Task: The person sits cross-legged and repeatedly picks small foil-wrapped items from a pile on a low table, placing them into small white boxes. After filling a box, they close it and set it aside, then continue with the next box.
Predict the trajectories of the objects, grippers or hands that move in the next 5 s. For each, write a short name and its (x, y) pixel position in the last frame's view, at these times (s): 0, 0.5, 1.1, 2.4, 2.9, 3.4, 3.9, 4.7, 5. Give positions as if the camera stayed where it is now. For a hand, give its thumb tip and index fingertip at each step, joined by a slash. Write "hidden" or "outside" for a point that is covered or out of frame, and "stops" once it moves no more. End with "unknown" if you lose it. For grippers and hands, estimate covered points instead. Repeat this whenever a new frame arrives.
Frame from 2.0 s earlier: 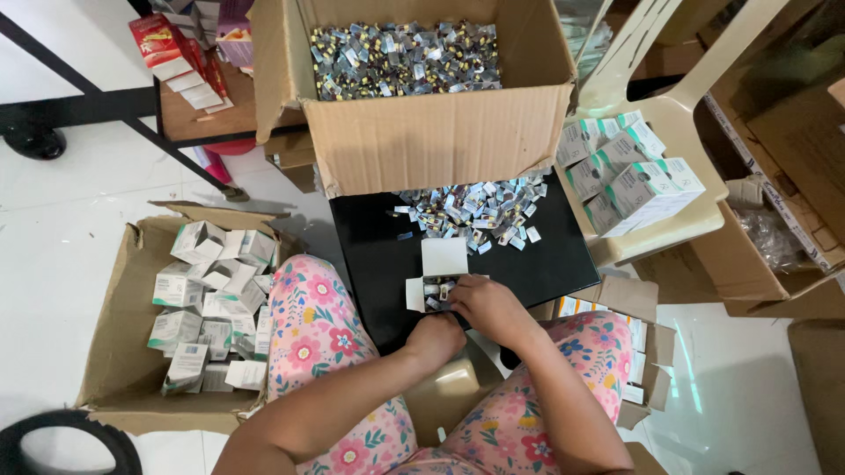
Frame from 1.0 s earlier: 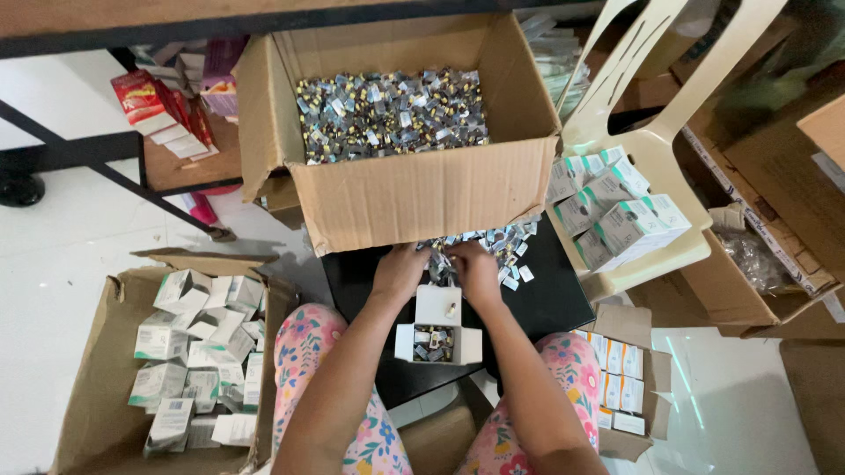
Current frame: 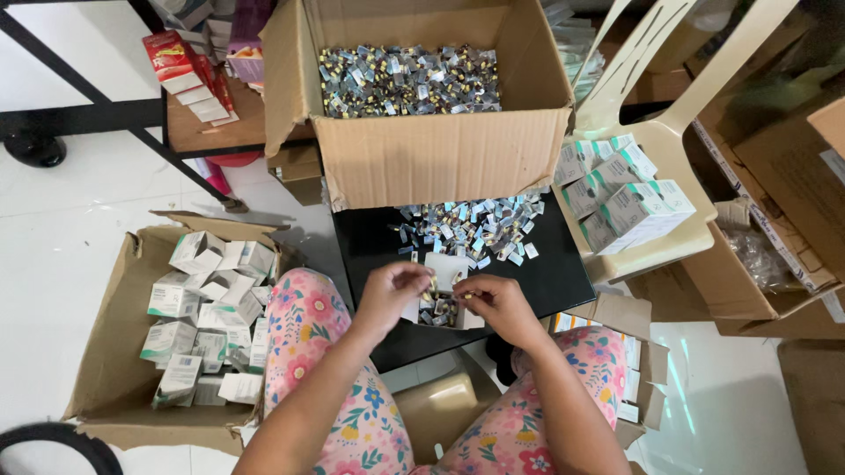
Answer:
bunch of foil-wrapped capsules: (430, 281) (428, 281) (427, 281) (440, 294) (440, 288) (437, 300) hidden hidden hidden
bunch of foil-wrapped capsules: (466, 296) (467, 299) (460, 281) (524, 256) (469, 287) hidden hidden hidden hidden
bunch of foil-wrapped capsules: hidden hidden hidden hidden hidden hidden hidden (479, 229) (462, 290)
left hand: (427, 279)/(430, 274) (424, 278)/(427, 274) (424, 277)/(427, 273) (447, 299)/(444, 295) (443, 289)/(440, 285) (449, 308)/(445, 294) (426, 231)/(427, 198) (420, 247)/(420, 237) (432, 292)/(434, 281)
right hand: (465, 299)/(458, 292) (459, 307)/(456, 296) (475, 286)/(460, 273) (506, 247)/(515, 249) (469, 303)/(467, 283) (473, 274)/(479, 267) (452, 230)/(458, 221) (475, 232)/(474, 223) (461, 299)/(457, 282)

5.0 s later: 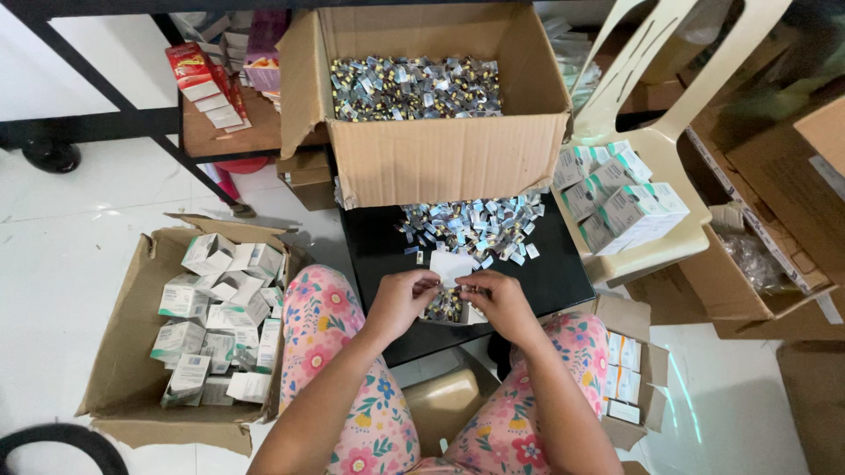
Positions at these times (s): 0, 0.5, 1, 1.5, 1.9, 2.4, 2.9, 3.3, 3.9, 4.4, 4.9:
left hand: (436, 291)/(438, 280) (439, 304)/(440, 297) (440, 306)/(440, 297) (440, 307)/(444, 298) (444, 307)/(448, 294) (443, 288)/(452, 276) (403, 274)/(409, 269) (416, 272)/(411, 269) (467, 302)/(452, 287) (452, 295)/(446, 291) (462, 306)/(448, 295)
right hand: (464, 298)/(461, 282) (457, 294)/(455, 278) (452, 294)/(449, 277) (453, 300)/(447, 285) (457, 300)/(451, 288) (462, 295)/(458, 287) (443, 302)/(442, 289) (459, 290)/(456, 283) (463, 291)/(457, 277) (462, 288)/(458, 280) (459, 283)/(456, 277)

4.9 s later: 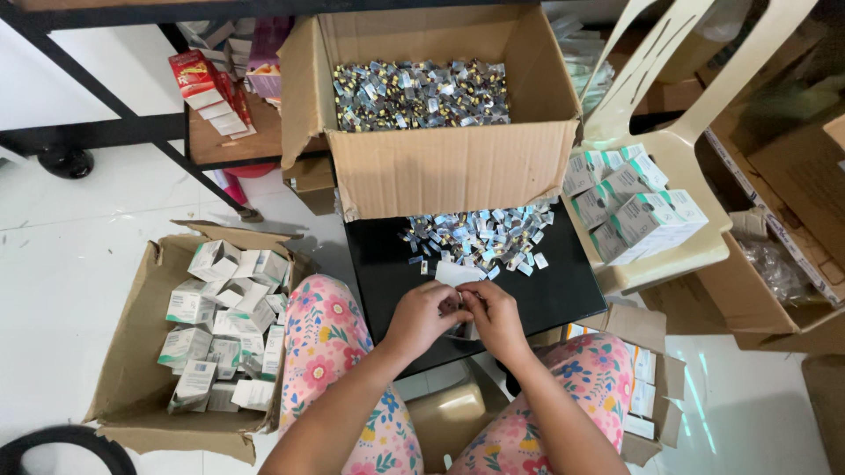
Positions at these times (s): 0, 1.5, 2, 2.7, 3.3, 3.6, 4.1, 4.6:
left hand: (469, 318)/(455, 307) (430, 262)/(431, 255) (438, 219)/(439, 203) (435, 242)/(432, 239) (434, 224)/(436, 217) (438, 230)/(442, 218) (440, 232)/(444, 218) (442, 244)/(449, 230)
right hand: (466, 294)/(463, 288) (496, 251)/(496, 246) (468, 234)/(470, 232) (478, 242)/(482, 234) (477, 248)/(478, 240) (477, 244)/(480, 241) (464, 244)/(466, 221) (478, 238)/(480, 224)

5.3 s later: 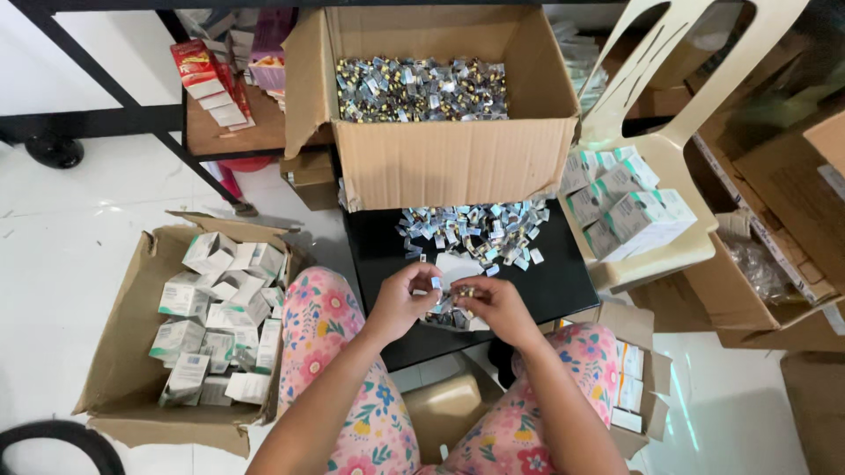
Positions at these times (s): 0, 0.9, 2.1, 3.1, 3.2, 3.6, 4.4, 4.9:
bunch of foil-wrapped capsules: (433, 284) (424, 277) (441, 300) hidden hidden hidden hidden hidden
bunch of foil-wrapped capsules: (467, 292) (464, 292) (453, 303) hidden hidden hidden hidden hidden
left hand: (439, 290)/(438, 274) (432, 288)/(429, 271) (446, 309)/(447, 295) (440, 221)/(439, 209) (438, 222)/(438, 209) (417, 223)/(416, 212) (431, 279)/(434, 272) (424, 267)/(426, 261)
right hand: (461, 298)/(455, 284) (456, 302)/(452, 285) (460, 301)/(455, 289) (459, 238)/(458, 227) (467, 235)/(472, 233) (471, 242)/(468, 227) (468, 307)/(460, 290) (447, 301)/(440, 279)

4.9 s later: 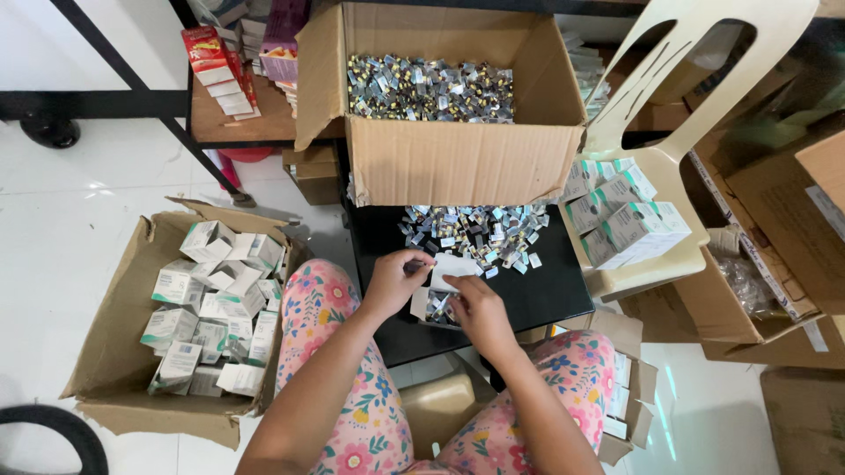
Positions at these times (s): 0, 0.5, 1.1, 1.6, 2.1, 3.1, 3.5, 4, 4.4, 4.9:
bunch of foil-wrapped capsules: hidden hidden hidden hidden hidden hidden (439, 268) (448, 295) (441, 285) (443, 286)
left hand: (428, 266)/(430, 260) (439, 292)/(445, 285) (453, 303)/(459, 294) (443, 245)/(448, 223) (450, 219)/(449, 207) (446, 225)/(442, 216) (434, 271)/(437, 267) (443, 298)/(446, 293) (439, 293)/(440, 287) (441, 291)/(440, 286)
right hand: (451, 301)/(445, 279) (469, 299)/(469, 285) (479, 295)/(480, 282) (482, 244)/(486, 223) (470, 242)/(469, 235) (480, 257)/(492, 250) (470, 304)/(471, 288) (458, 304)/(457, 285) (467, 308)/(469, 291) (463, 304)/(464, 294)

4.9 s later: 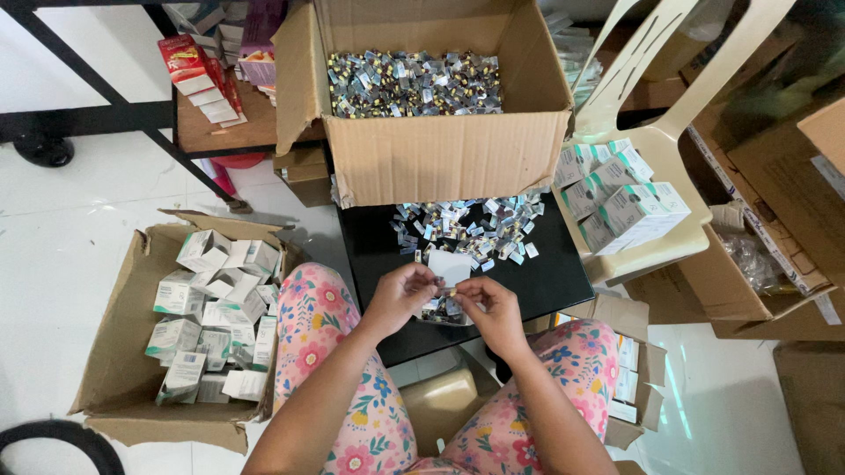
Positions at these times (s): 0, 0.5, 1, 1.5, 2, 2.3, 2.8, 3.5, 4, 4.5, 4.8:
bunch of foil-wrapped capsules: (436, 282) (432, 300) hidden hidden hidden hidden hidden hidden hidden hidden hidden
left hand: (434, 288)/(433, 282) (442, 302)/(442, 292) (428, 237)/(429, 213) (424, 220)/(426, 211) (436, 234)/(433, 226) (442, 275)/(440, 268) (442, 277)/(439, 270) (445, 286)/(446, 278) (432, 227)/(435, 221) stops
right hand: (457, 300)/(457, 290) (494, 259)/(494, 250) (454, 230)/(453, 216) (457, 224)/(459, 220) (473, 231)/(476, 220) (457, 279)/(460, 267) (447, 296)/(445, 281) (461, 223)/(461, 213) (453, 233)/(453, 226) (460, 225)/(459, 213) (456, 238)/(452, 231)

